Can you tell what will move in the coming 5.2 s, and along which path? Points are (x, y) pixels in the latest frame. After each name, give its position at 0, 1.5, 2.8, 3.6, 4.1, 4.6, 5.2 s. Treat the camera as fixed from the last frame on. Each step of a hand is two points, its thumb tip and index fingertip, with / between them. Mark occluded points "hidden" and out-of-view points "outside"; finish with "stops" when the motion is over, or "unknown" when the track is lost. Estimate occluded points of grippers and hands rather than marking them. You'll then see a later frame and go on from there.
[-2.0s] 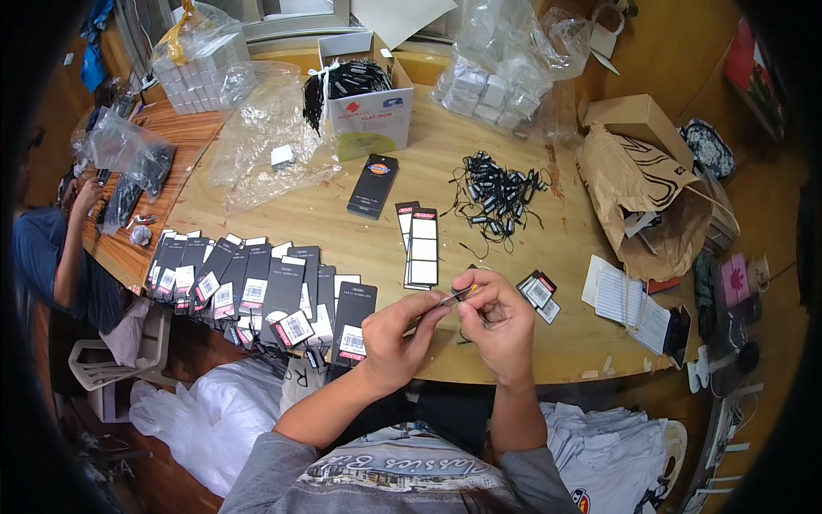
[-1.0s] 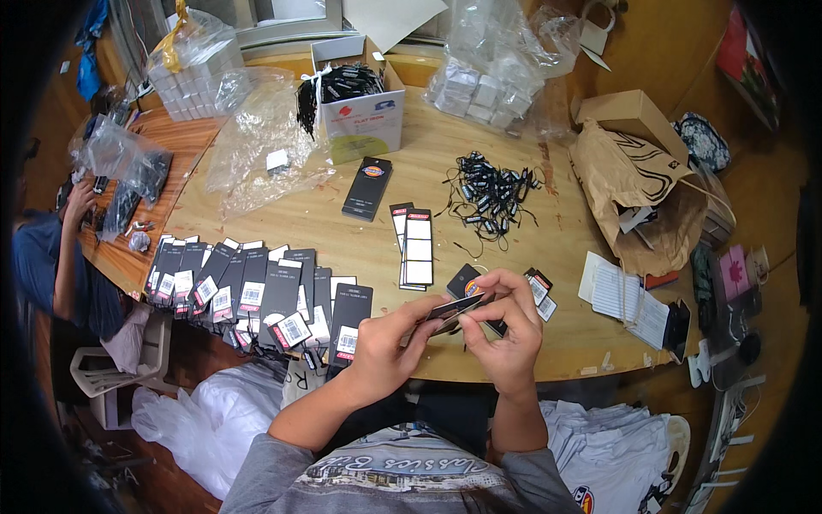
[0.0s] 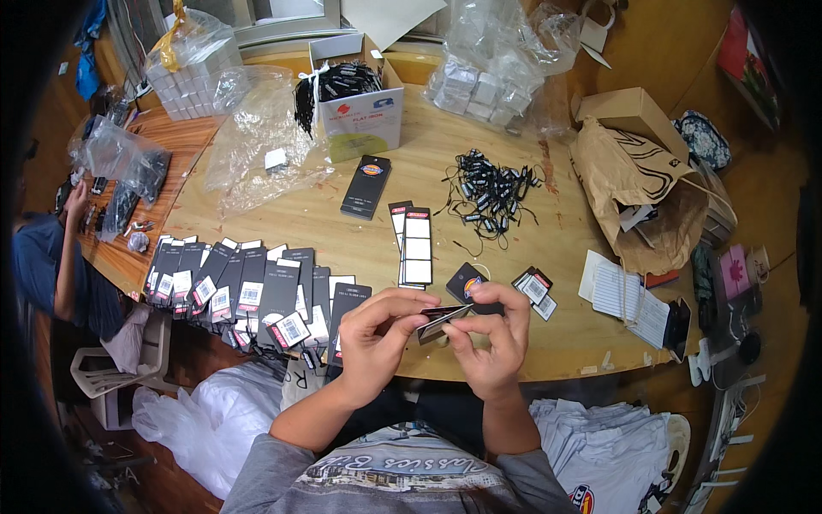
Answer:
bundle of hang tags with string: (443, 319) (424, 357) (382, 318) (439, 318) (417, 339) hidden hidden
left hand: (420, 318)/(423, 313) (438, 342)/(441, 329) (374, 304)/(361, 301) (367, 303)/(391, 289) (439, 315)/(462, 291) (453, 333)/(444, 303) (463, 344)/(449, 289)
right hand: (443, 327)/(461, 322) (439, 352)/(454, 344) (435, 360)/(430, 342) (460, 343)/(467, 333) (504, 321)/(499, 313) (485, 317)/(487, 310) (479, 325)/(479, 320)

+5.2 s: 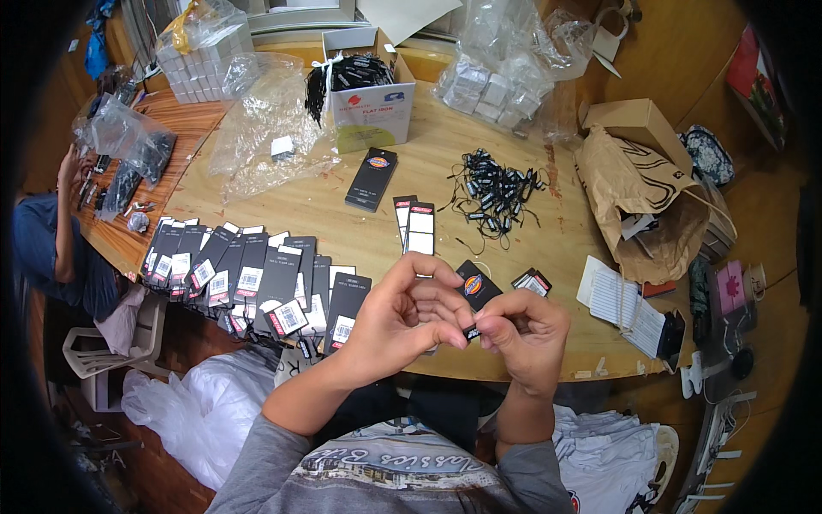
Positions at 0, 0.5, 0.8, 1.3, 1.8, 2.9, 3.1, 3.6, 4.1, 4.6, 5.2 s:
bundle of hang tags with string: hidden (387, 401) (380, 402) (368, 304) (374, 308) stops
black logo hang tag: (477, 287) (477, 287) (477, 287) (477, 287) (483, 296) (475, 299) (465, 308) (461, 328) (439, 312) (445, 325) (456, 348)
long white label tag with red header: (421, 230) (421, 230) (421, 230) (421, 230) (421, 237) (472, 344) (464, 356) (458, 365) (428, 340) (428, 351) (440, 376)
small barcode tag: (534, 283) (534, 283) (534, 283) (534, 283) hidden (536, 289) (537, 286) (460, 309) (444, 299) (449, 315) (459, 337)
black string with plastic seal: hidden hidden hidden hidden hidden hidden hidden hidden (495, 190) (496, 274) (492, 295)
left hand: (463, 339)/(452, 283) (454, 386)/(471, 366) (421, 372)/(424, 362) (344, 358)/(343, 345) (416, 261)/(414, 199) (455, 266)/(449, 267) (444, 274)/(436, 282) (447, 299)/(442, 295) (431, 288)/(432, 280) (437, 298)/(435, 292) (446, 321)/(439, 319)
right hand: (479, 320)/(479, 316) (487, 334)/(490, 329) (477, 336)/(485, 331) (423, 444)/(404, 431) (503, 312)/(463, 261) (536, 282)/(551, 260) (544, 293)/(555, 283) (482, 266)/(487, 260) (489, 193)/(494, 188) (507, 282)/(507, 269) (593, 276)/(574, 278)

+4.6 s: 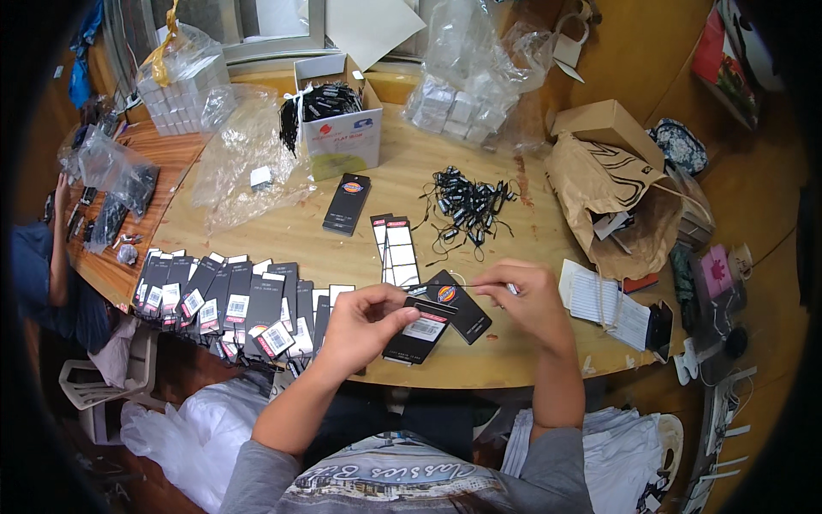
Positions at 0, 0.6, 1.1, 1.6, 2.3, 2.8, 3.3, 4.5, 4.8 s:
black logo hang tag: (417, 334) (430, 356) (411, 339) (388, 324) (419, 335) (422, 326) (440, 327) (439, 344) (435, 332)
long white label tag with red header: (402, 359) (416, 383) (409, 369) hidden hidden hidden hidden (433, 340) (385, 327)
small barcode tag: (425, 326) (438, 348) (419, 321) (424, 326) (432, 332) (437, 329) (438, 335) hidden hidden
black string with plastic seal: (469, 285) (465, 305) (459, 363) (442, 366) (439, 364) (454, 355) (449, 354) (434, 373) (431, 381)
left hand: (415, 312)/(412, 307) (426, 334)/(419, 333) (404, 309)/(394, 310) (409, 327)/(391, 311) (418, 341)/(416, 329) (409, 341)/(425, 315) (410, 341)/(426, 319) (409, 351)/(417, 346) (413, 360)/(420, 352)
right hand: (481, 292)/(480, 279) (562, 278)/(545, 282) (466, 336)/(460, 328) (434, 335)/(441, 329) (440, 335)/(441, 336) (459, 319)/(464, 318) (442, 338)/(451, 331) (434, 349)/(445, 345) (435, 352)/(445, 346)

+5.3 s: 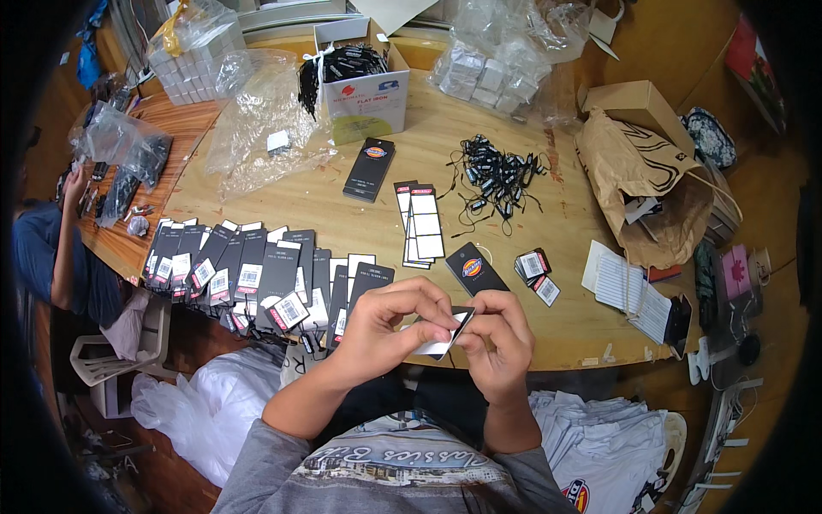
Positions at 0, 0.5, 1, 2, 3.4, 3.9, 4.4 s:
black logo hang tag: (460, 326) (427, 308) (432, 320) (434, 355) (368, 297) stops
long white label tag with red header: (439, 337) (420, 312) (412, 326) (428, 338) hidden hidden hidden
small barcode tag: hidden hidden (438, 326) hidden (360, 303) stops
black string with plastic seal: (453, 344) (455, 329) (492, 321) (474, 340) (361, 347) hidden hidden
long white label tag with red header: (426, 222) (426, 222) (426, 222) (426, 222) (425, 221) (428, 212) (413, 267)
left hand: (448, 333)/(445, 322) (412, 298)/(407, 301) (416, 292)/(431, 289) (469, 345)/(468, 297) (416, 236)/(407, 182) (427, 198)/(418, 167) (399, 242)/(381, 201)
right hand: (448, 333)/(463, 326) (469, 344)/(470, 335) (497, 329)/(501, 312) (482, 338)/(484, 328) (499, 297)/(462, 243) (491, 289)/(464, 239) (477, 261)/(469, 223)

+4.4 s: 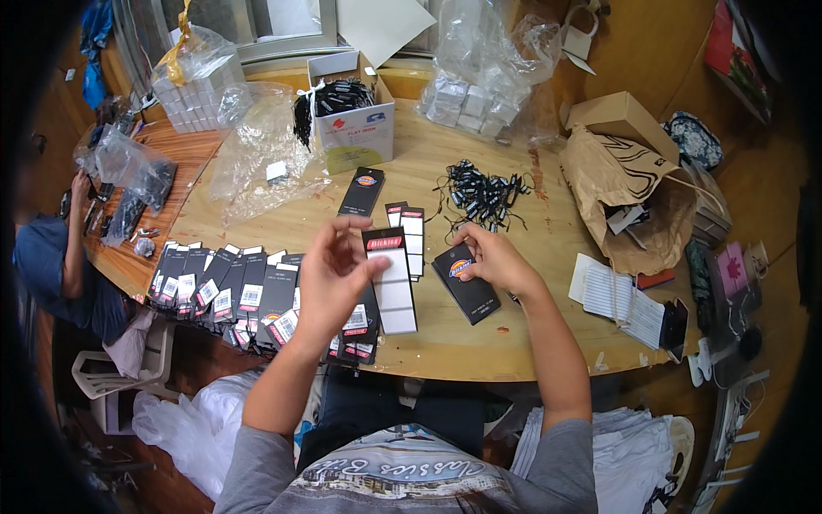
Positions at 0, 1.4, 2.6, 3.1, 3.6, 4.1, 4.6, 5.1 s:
long white label tag with red header: (392, 280) (428, 360) (419, 356) (443, 354) (427, 361) (400, 334) (394, 304) (398, 309)
black logo hang tag: (465, 283) (440, 329) (436, 331) (467, 327) (452, 337) (416, 312) (396, 305) (401, 308)
small barcode tag: hidden (521, 276) (437, 321) (470, 312) (454, 324) (413, 298) (433, 300) (438, 298)
black string with plastic seal: hidden hidden (488, 210) (470, 257) (497, 273) (496, 310) (432, 338) (434, 335)
left hand: (384, 262)/(367, 225) (434, 318)/(425, 318) (426, 317)/(422, 318) (457, 310)/(456, 307) (447, 323)/(425, 334) (404, 289)/(405, 277) (420, 306)/(402, 289) (418, 310)/(404, 294)
right hand: (464, 280)/(455, 244) (528, 279)/(535, 276) (489, 204)/(487, 192) (479, 246)/(484, 237) (584, 207)/(582, 187) (527, 287)/(532, 272) (444, 307)/(455, 300) (448, 310)/(458, 300)

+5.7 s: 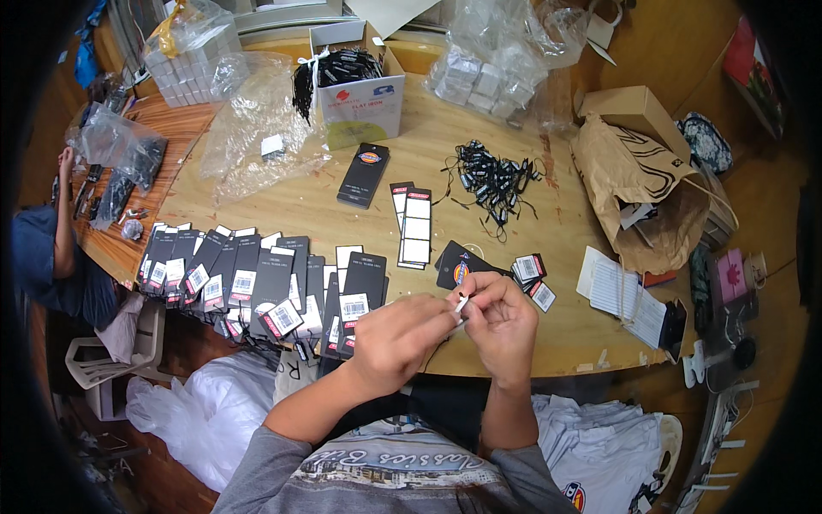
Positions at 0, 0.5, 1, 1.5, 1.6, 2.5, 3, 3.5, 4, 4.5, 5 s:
long white label tag with red header: (430, 308) (450, 312) (467, 318) (470, 317) (470, 317) (454, 322) (462, 322) (454, 324) (445, 344) (457, 335) (453, 313)
black logo hang tag: (434, 308) (454, 312) (470, 318) (472, 316) (472, 316) (458, 322) (459, 312) (453, 329) (440, 348) (472, 321) (457, 332)
small barcode tag: (460, 307) (457, 326) (461, 331) (466, 328) (466, 327) (457, 334) hidden hidden hidden hidden (461, 337)
black string with plastic seal: (451, 341) (457, 347) (458, 345) (453, 343) (454, 343) (430, 355) (426, 357) (421, 360) (425, 363) (449, 349) (474, 334)
left hand: (437, 323)/(450, 301) (433, 324)/(435, 300) (437, 331)/(447, 312) (432, 334)/(454, 314) (432, 333)/(452, 315) (434, 330)/(437, 315) (430, 338)/(446, 332) (422, 337)/(438, 334) (439, 343)/(447, 336) (456, 325)/(447, 324) (394, 290)/(400, 285)
right hand: (464, 305)/(474, 303) (469, 322)/(487, 320) (470, 326)/(488, 323) (467, 322)/(489, 320) (466, 321)/(486, 321) (458, 333)/(477, 330) (458, 334)/(475, 329) (450, 335)/(465, 331) (449, 348)/(463, 335) (453, 340)/(474, 312) (482, 333)/(481, 318)

